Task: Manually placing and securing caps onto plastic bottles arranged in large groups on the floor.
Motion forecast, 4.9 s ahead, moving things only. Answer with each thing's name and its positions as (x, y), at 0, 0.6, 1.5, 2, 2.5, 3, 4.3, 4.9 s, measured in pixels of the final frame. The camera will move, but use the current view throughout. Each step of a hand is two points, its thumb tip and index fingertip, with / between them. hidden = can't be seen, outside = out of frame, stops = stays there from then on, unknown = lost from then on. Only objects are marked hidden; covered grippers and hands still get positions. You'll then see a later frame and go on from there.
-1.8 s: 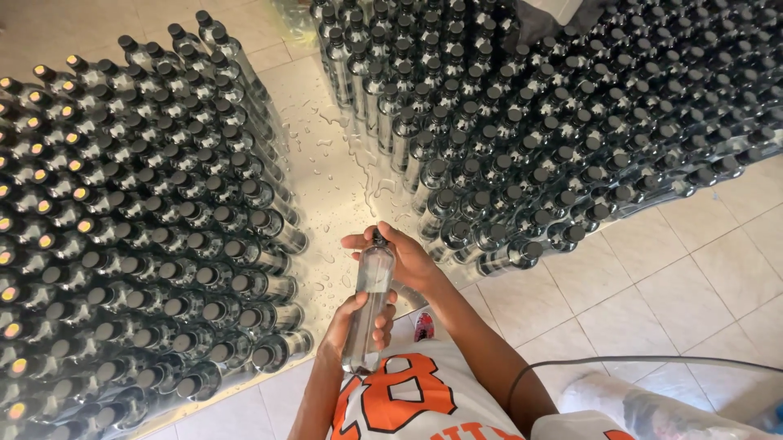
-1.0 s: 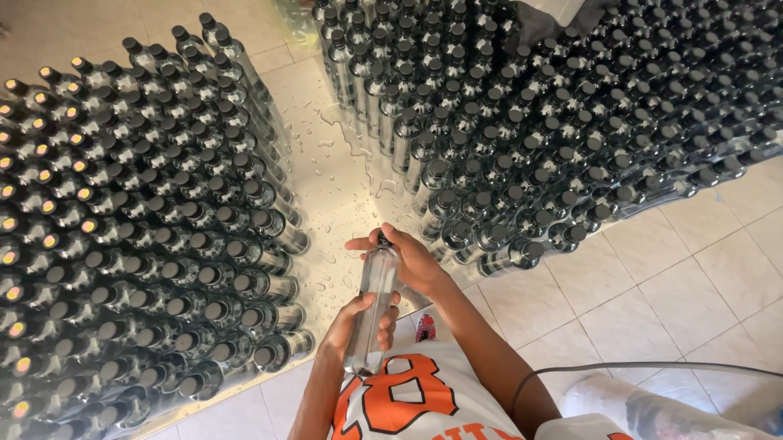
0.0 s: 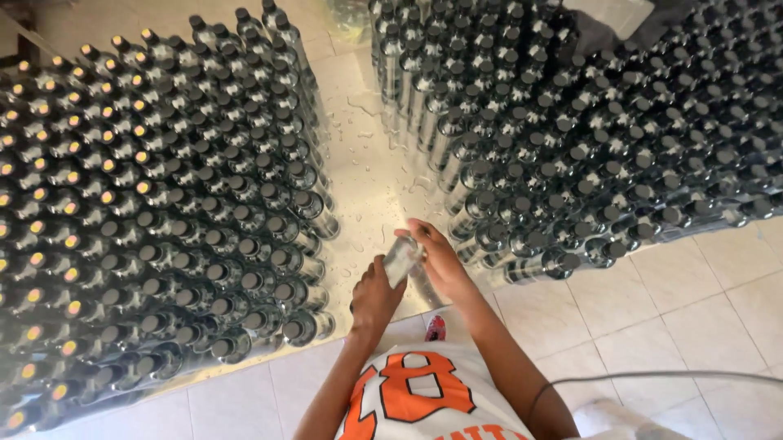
clear plastic bottle with black cap: (394, 269) (326, 248) (318, 245) stops
clear plastic bottle with black cap: (486, 241) (486, 241) (486, 241) (490, 252) (443, 283) (421, 293) (393, 269) (402, 254)
left hand: (403, 285)/(383, 264) (351, 273)/(355, 261) (351, 272)/(343, 260) (387, 275)/(376, 261) (459, 314)/(437, 247) (439, 278)/(434, 281) (415, 276)/(409, 267) (423, 264)/(407, 259)
right hand: (411, 227)/(407, 222) (305, 253)/(314, 230) (419, 250)/(416, 239) (478, 250)/(489, 240) (444, 284)/(448, 268) (401, 233)/(391, 233) (409, 213)/(392, 214) (400, 209)/(395, 212)

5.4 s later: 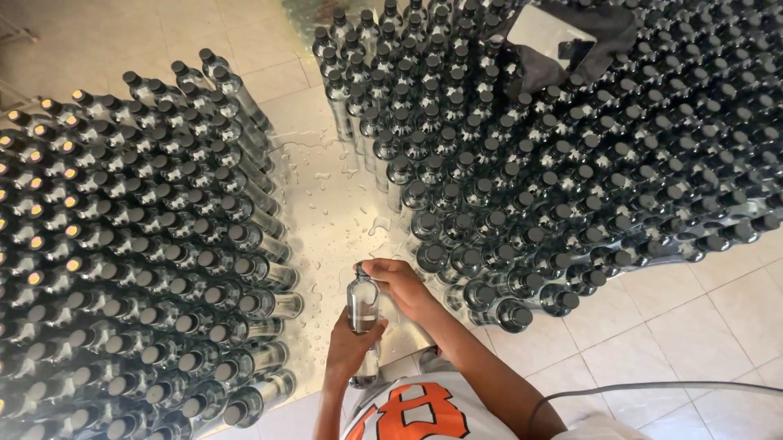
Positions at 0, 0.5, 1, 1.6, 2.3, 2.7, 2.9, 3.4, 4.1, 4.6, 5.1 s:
clear plastic bottle with black cap: (362, 320) (364, 333) (360, 340) (353, 352) (362, 331) (360, 327) (364, 312) (358, 323) (360, 326) (332, 330) (282, 339)
left hand: (385, 322)/(375, 316) (373, 335)/(389, 326) (374, 338)/(384, 334) (353, 345)/(380, 346) (376, 341)/(357, 320) (359, 323)/(356, 312) (368, 315)/(365, 297) (372, 336)/(357, 309) (375, 335)/(358, 315) (353, 336)/(329, 317) (315, 355)/(314, 336)
right hand: (365, 268)/(357, 268) (369, 264)/(348, 276) (372, 264)/(341, 271) (365, 276)/(355, 289) (383, 275)/(376, 284) (394, 275)/(390, 283) (406, 274)/(402, 288) (383, 267)/(369, 272) (381, 275)/(370, 284) (318, 330)/(318, 310) (272, 350)/(267, 324)

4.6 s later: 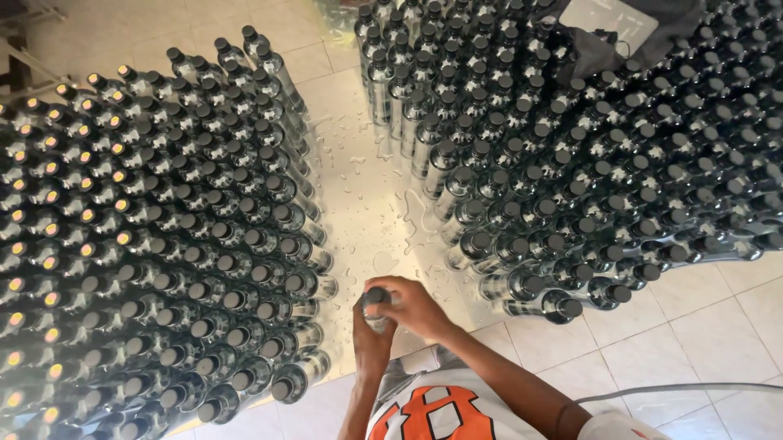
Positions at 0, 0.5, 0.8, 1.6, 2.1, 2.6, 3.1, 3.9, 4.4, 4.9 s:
clear plastic bottle with black cap: (376, 310) (324, 318) (316, 319) stops
clear plastic bottle with black cap: (470, 249) (470, 249) (470, 249) (470, 249) (481, 261) (415, 314) (400, 323) (398, 327) (382, 312) (393, 311)
left hand: (394, 318)/(368, 299) (353, 335)/(352, 317) (347, 344)/(342, 328) (368, 335)/(368, 317) (430, 307)/(424, 290) (436, 341)/(415, 295) (418, 340)/(407, 323) (417, 345)/(410, 329) (396, 310)/(401, 310) (405, 307)/(409, 297)
right hand: (367, 309)/(364, 290) (321, 327)/(314, 302) (351, 311)/(344, 300) (436, 261)/(438, 241) (454, 264)/(469, 255) (414, 313)/(411, 300) (404, 295)/(388, 280) (403, 295)/(383, 271) (416, 268)/(404, 262) (406, 266)/(396, 262)

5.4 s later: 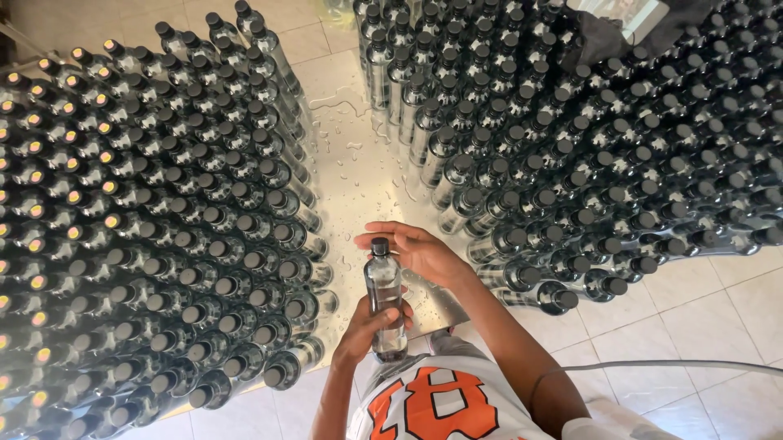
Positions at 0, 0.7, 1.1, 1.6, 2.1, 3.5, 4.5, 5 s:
clear plastic bottle with black cap: (385, 301) (399, 298) (397, 296) (395, 302) (398, 307) (392, 318) (356, 325) (319, 346)
left hand: (397, 309)/(405, 291) (417, 301)/(417, 302) (418, 297)/(408, 296) (410, 301)/(416, 300) (409, 306)/(422, 305) (412, 317)/(405, 316) (383, 331)/(352, 314) (343, 355)/(347, 335)
right hand: (396, 238)/(367, 229) (414, 230)/(385, 229) (405, 236)/(392, 240) (406, 235)/(387, 238) (420, 225)/(381, 231) (402, 249)/(393, 264) (346, 340)/(340, 312) (318, 361)/(304, 335)

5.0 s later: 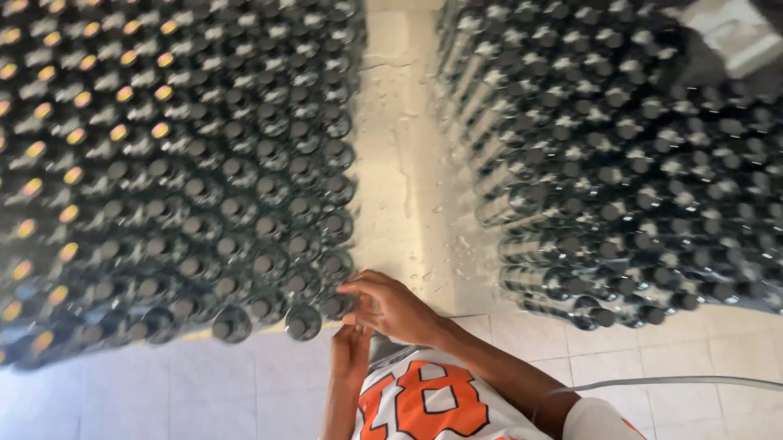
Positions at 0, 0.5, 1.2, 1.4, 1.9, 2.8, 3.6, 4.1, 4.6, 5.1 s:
clear plastic bottle with black cap: (511, 204) (511, 204) (511, 204) (515, 201) (508, 208) (460, 288) (422, 277) (417, 273) (392, 242) (386, 252)
left hand: (356, 319)/(361, 301) (374, 313)/(378, 298) (410, 289)/(416, 276) (419, 291)/(423, 277) (457, 300)/(462, 292) (485, 326)/(480, 271) (445, 259)/(446, 255) (439, 264)/(440, 261) (421, 244)/(420, 227) (405, 248)/(408, 252)
right hand: (347, 320)/(337, 291) (427, 263)/(422, 250) (513, 236)/(509, 212) (530, 205)/(537, 184) (512, 217)/(519, 200) (481, 282)/(473, 267) (438, 206)/(418, 213) (439, 206)/(419, 211) (416, 243)/(416, 234) (427, 226)/(417, 220)

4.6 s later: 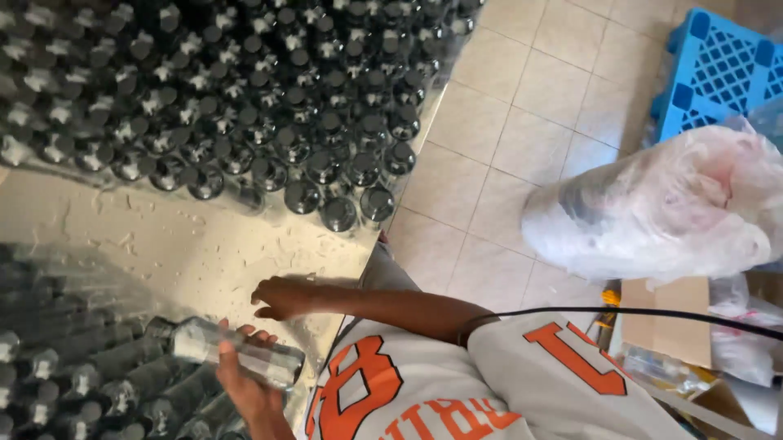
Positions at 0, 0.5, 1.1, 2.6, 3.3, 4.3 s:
clear plastic bottle with black cap: (229, 350) (225, 361) (257, 348) (237, 340) (249, 338) (245, 358)
left hand: (223, 342)/(222, 319) (228, 352)/(240, 344) (257, 339)/(281, 309) (243, 330)/(262, 305) (256, 325)/(274, 306) (246, 351)/(272, 319)
right hand: (254, 313)/(251, 303) (225, 311)/(221, 311) (182, 284)/(174, 303) (172, 278)/(164, 312) (190, 275)/(184, 303) (178, 293)/(171, 326)

